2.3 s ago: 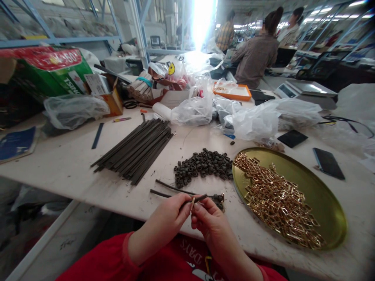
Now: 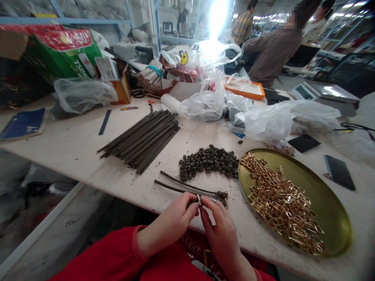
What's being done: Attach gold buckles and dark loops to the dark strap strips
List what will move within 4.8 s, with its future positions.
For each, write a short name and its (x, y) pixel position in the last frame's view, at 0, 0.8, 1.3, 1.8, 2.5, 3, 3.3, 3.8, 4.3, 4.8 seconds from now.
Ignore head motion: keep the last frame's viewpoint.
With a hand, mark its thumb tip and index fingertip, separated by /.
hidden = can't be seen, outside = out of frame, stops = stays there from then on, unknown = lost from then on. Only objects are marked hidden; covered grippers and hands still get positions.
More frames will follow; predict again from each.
dark strap strip: (192, 203) (189, 198) (191, 191) (195, 193) (193, 202) (189, 206) (192, 208) (194, 211) (197, 217) (203, 198)
gold buckle: (199, 200) (195, 197) (194, 190) (197, 192) (199, 197) (208, 203) (214, 205) (213, 212) (214, 222) (217, 214)
small dark loop: hidden hidden (209, 173) (198, 191) (197, 204) (200, 204) (202, 209) (201, 212) (203, 218) (209, 209)
left hand: (197, 203)/(200, 205) (199, 201)/(202, 206) (197, 192)/(197, 201) (198, 194)/(196, 205) (198, 203)/(201, 185) (200, 211)/(198, 208) (203, 211)/(202, 211) (201, 215)/(203, 215) (200, 221)/(197, 235) (200, 202)/(197, 203)
right hand: (203, 211)/(199, 200) (211, 179)/(209, 177) (210, 175)/(209, 176) (199, 192)/(200, 190) (201, 197)/(196, 191) (204, 200)/(201, 198) (203, 200)/(203, 205) (202, 211)/(202, 213) (205, 219)/(197, 209) (211, 203)/(209, 197)

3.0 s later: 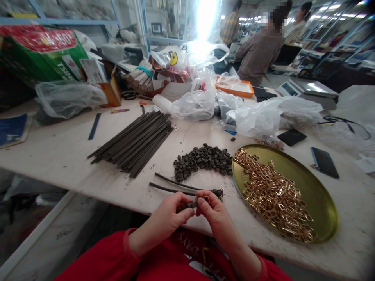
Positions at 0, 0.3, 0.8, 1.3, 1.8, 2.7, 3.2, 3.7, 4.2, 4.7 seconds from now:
dark strap strip: (184, 206) (187, 208) (189, 210) (193, 217) (198, 197) (181, 186) stops
gold buckle: (202, 201) (208, 204) (208, 210) (209, 220) (211, 212) (216, 200) stops
small dark loop: (194, 204) (195, 208) (195, 212) (197, 218) (204, 208) (214, 195) stops
dark strap strip: hidden hidden hidden hidden hidden (160, 157) (169, 187) (175, 199) (187, 205) (186, 208)
small dark loop: hidden hidden hidden hidden hidden hidden (197, 168) (204, 179) (212, 192) (210, 192)
left hand: (195, 210)/(194, 207) (198, 210)/(197, 211) (197, 214)/(198, 214) (196, 220)/(194, 234) (196, 201)/(193, 203) (161, 157)/(163, 157) (170, 190)/(169, 192) (174, 207)/(182, 206) (187, 206)/(192, 211) (188, 208)/(195, 208)
right hand: (198, 199)/(196, 198) (198, 199)/(199, 204) (197, 210)/(198, 212) (201, 218)/(193, 209) (207, 201)/(205, 195) (217, 189)/(216, 178) (198, 173)/(197, 177) (204, 181)/(200, 177) (213, 191)/(210, 189) (212, 189)/(214, 194)

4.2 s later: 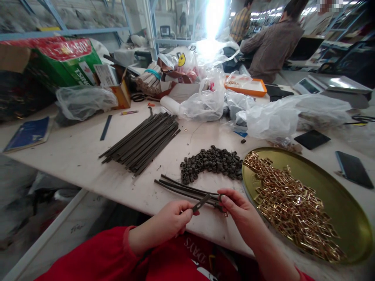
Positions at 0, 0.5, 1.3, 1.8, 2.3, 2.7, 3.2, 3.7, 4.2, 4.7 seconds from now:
dark strap strip: (193, 209) (192, 213) (189, 213) (190, 212) (197, 207) (200, 205) (202, 210) (207, 201) (200, 198) (199, 205)
small dark loop: (220, 197) (218, 197) (211, 197) (211, 199) (209, 205) (205, 204) (215, 204) (206, 203) hidden hidden
left hand: (194, 211)/(199, 216) (195, 213)/(202, 214) (193, 215)/(202, 209) (191, 218)/(201, 208) (197, 204)/(197, 213) (198, 208)/(196, 216) (203, 211)/(199, 223) (207, 204)/(207, 195) (206, 201)/(198, 209) (204, 210)/(195, 217)
right hand: (221, 197)/(218, 194) (221, 194)/(222, 200) (214, 196)/(212, 193) (214, 197)/(213, 194) (210, 200)/(208, 198) (208, 205)/(207, 201) (212, 204)/(211, 202) (211, 204)/(205, 202) (251, 179)/(251, 178) (250, 179)/(250, 177)

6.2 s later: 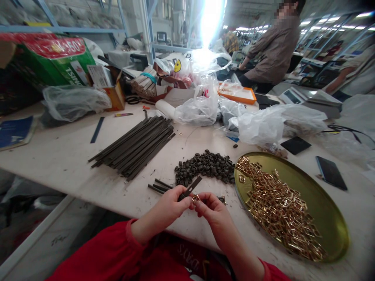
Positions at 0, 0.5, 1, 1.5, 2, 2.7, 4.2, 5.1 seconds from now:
dark strap strip: (186, 193) (188, 196) (187, 195) (192, 205) (189, 202) (187, 201) (187, 213) (187, 212)
gold buckle: (196, 199) (197, 201) (195, 200) (199, 207) (197, 206) (196, 205) (193, 216) (194, 213)
left hand: (191, 199)/(193, 202) (193, 201)/(192, 202) (192, 200)/(190, 204) (196, 210)/(200, 211) (195, 206)/(196, 208) (192, 205)/(192, 207) (194, 217)/(192, 223) (194, 214)/(194, 220)
right hand: (195, 200)/(196, 200) (195, 202)/(195, 197) (195, 203)/(193, 198) (201, 203)/(199, 202) (198, 203)/(199, 202) (196, 207)/(198, 201) (196, 212)/(194, 212) (196, 224)/(197, 227)

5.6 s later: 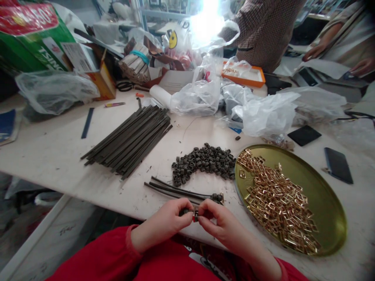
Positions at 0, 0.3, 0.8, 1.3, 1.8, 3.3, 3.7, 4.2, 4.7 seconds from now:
dark strap strip: (187, 212) (189, 209) (188, 211) (186, 214) (191, 212) (179, 196) (181, 198) (185, 198) (186, 215)
gold buckle: (196, 214) (196, 209) (195, 207) (199, 218) (198, 210) hidden hidden (189, 197) (193, 218)
small dark loop: hidden hidden hidden hidden hidden (190, 195) (189, 194) (190, 202) (193, 226)
left hand: (192, 215)/(194, 220) (193, 213)/(195, 217) (193, 213)/(196, 216) (191, 217)/(194, 199) (196, 218)/(204, 200) (183, 195)/(187, 195) (186, 196)/(189, 196) (184, 201)/(190, 190) (188, 218)/(192, 193)
right hand: (199, 218)/(199, 222) (199, 210)/(198, 208) (201, 217)/(194, 211) (203, 217)/(196, 216) (198, 206)/(197, 203) (191, 198)/(193, 190) (190, 198)/(191, 192) (194, 202)/(192, 195) (194, 219)/(186, 209)

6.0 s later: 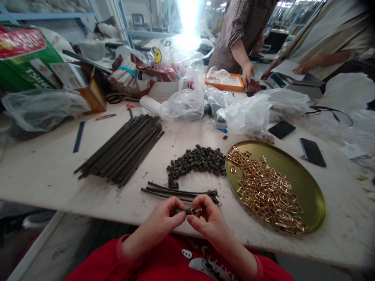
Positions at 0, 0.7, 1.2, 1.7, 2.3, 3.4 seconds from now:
dark strap strip: (180, 211) (180, 217) (182, 225) (182, 225) (194, 220) (170, 205)
small dark loop: (188, 211) (186, 218) (189, 227) (188, 226) hidden hidden
gold buckle: (197, 211) (201, 214) (203, 224) (202, 223) hidden hidden
small dark loop: (191, 211) (190, 217) (192, 227) (191, 225) hidden hidden
left hand: (185, 215)/(185, 215) (184, 223)/(188, 218) (190, 232)/(189, 230) (187, 228)/(185, 238) (196, 222)/(196, 228) (150, 150)/(147, 149)
right hand: (187, 217)/(194, 208) (194, 213)/(195, 217) (195, 221)/(196, 226) (195, 220)/(195, 226) (201, 218)/(197, 219) (194, 208)/(192, 196)

